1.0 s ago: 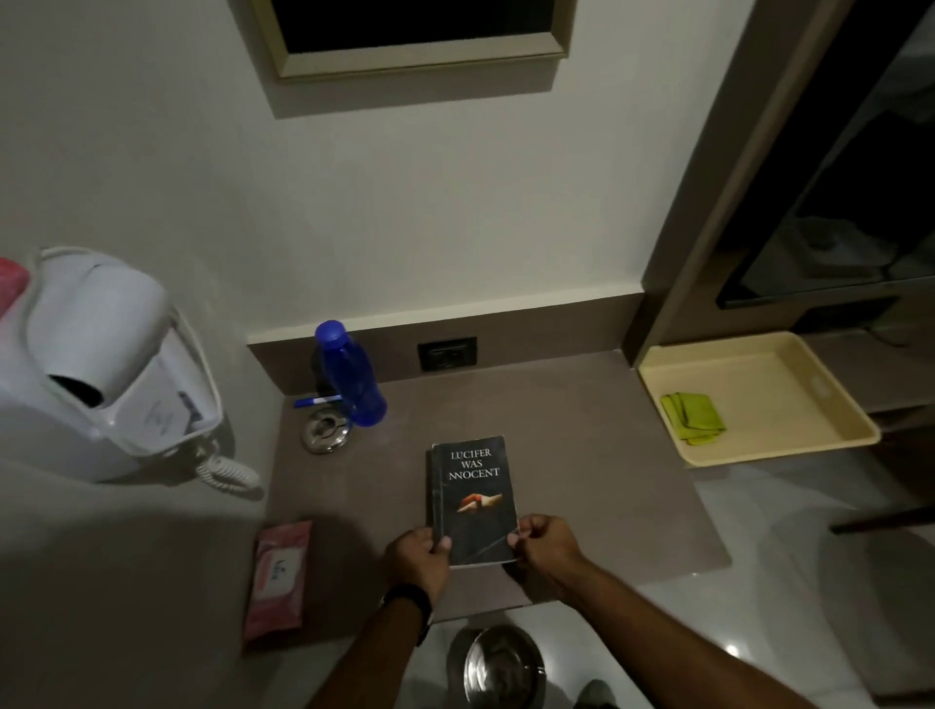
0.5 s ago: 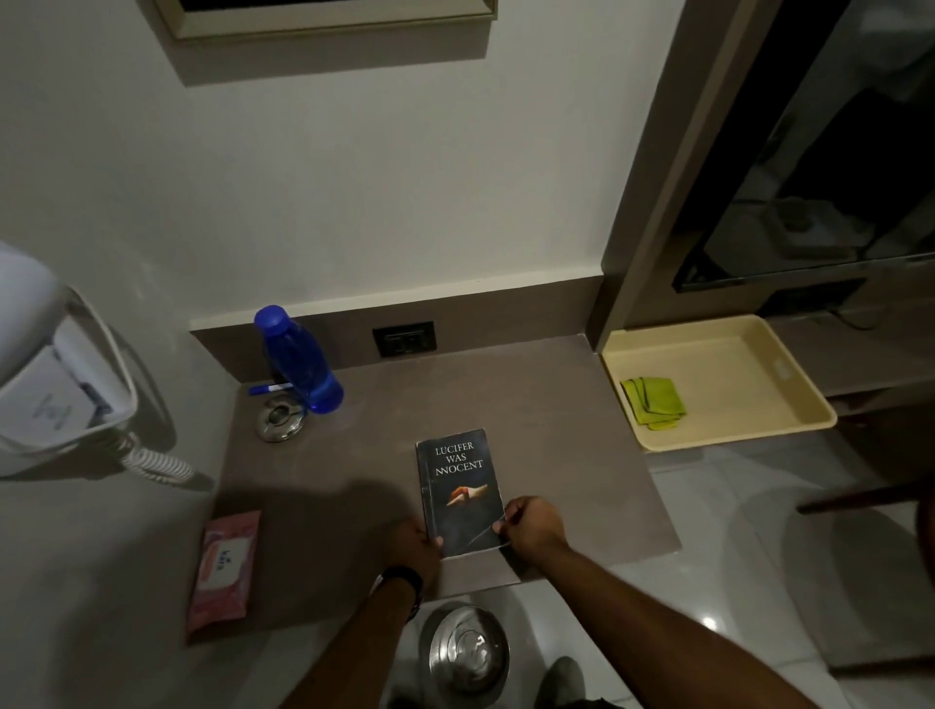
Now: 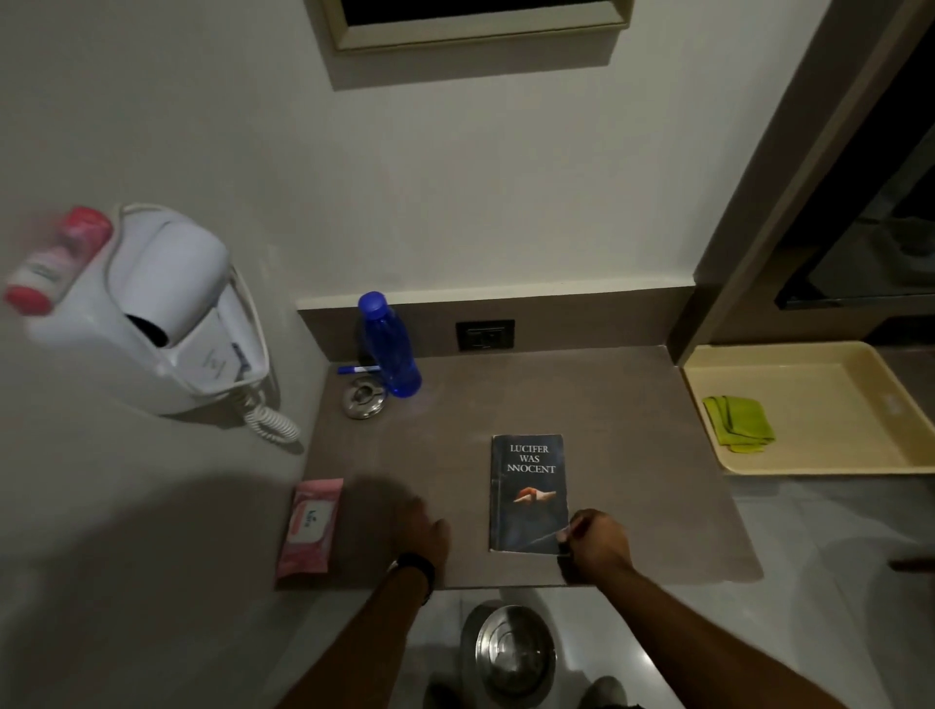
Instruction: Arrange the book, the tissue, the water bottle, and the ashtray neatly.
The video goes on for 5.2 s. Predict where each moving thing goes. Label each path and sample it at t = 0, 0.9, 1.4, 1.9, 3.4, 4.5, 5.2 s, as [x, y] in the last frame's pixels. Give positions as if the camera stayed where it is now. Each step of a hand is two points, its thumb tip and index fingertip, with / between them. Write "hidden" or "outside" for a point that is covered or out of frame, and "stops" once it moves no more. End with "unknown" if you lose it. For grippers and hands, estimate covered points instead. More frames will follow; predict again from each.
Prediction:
dark paperback book: [527, 493] [511, 467] stops
pink tissue packet: [310, 526] [419, 473] [432, 475] stops
blue and white marker pen: [359, 368] [359, 368] [359, 368] [359, 368] [359, 368] [472, 386] [507, 407]
left hand: [439, 518]/[416, 504] [441, 494]/[397, 469] [453, 494]/[414, 462] [403, 394]/[359, 371] [483, 386]/[468, 368] [481, 394]/[482, 386] [531, 409]/[541, 390]
right hand: [571, 537]/[572, 538] [552, 514]/[555, 508] [551, 511]/[552, 511] [542, 526]/[554, 512] stops

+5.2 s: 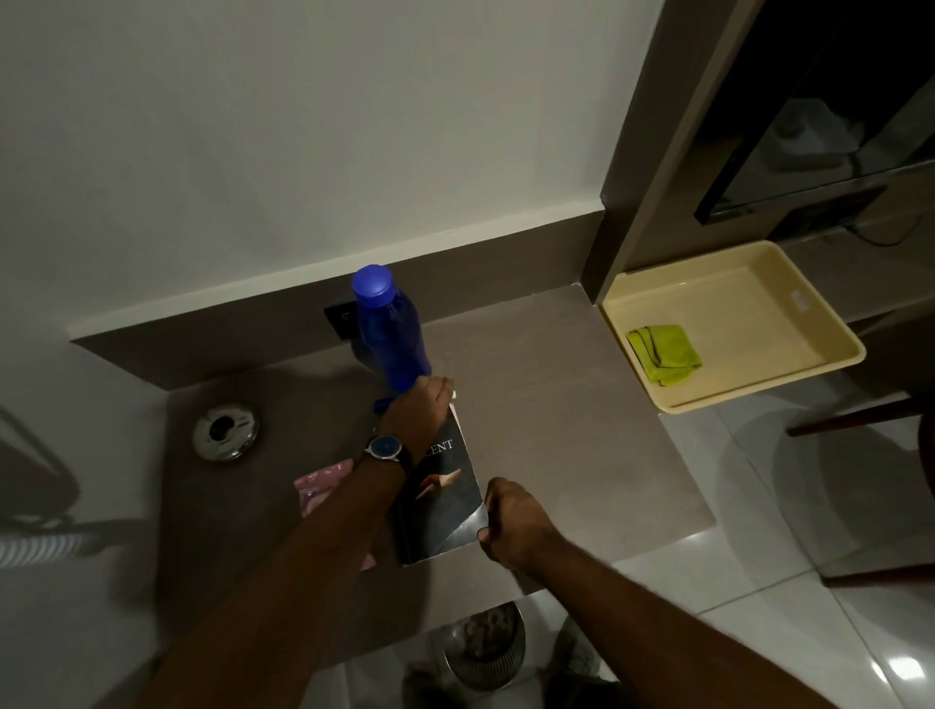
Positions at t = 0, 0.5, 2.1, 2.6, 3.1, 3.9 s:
round steel ashtray: [225, 431] [227, 430] [547, 319] [557, 310] [549, 312] [549, 312]
left hand: [441, 401]/[449, 373] [258, 454]/[229, 434] [550, 342]/[546, 323] [562, 335]/[554, 309] [479, 411]/[474, 416] [353, 496]/[314, 482]

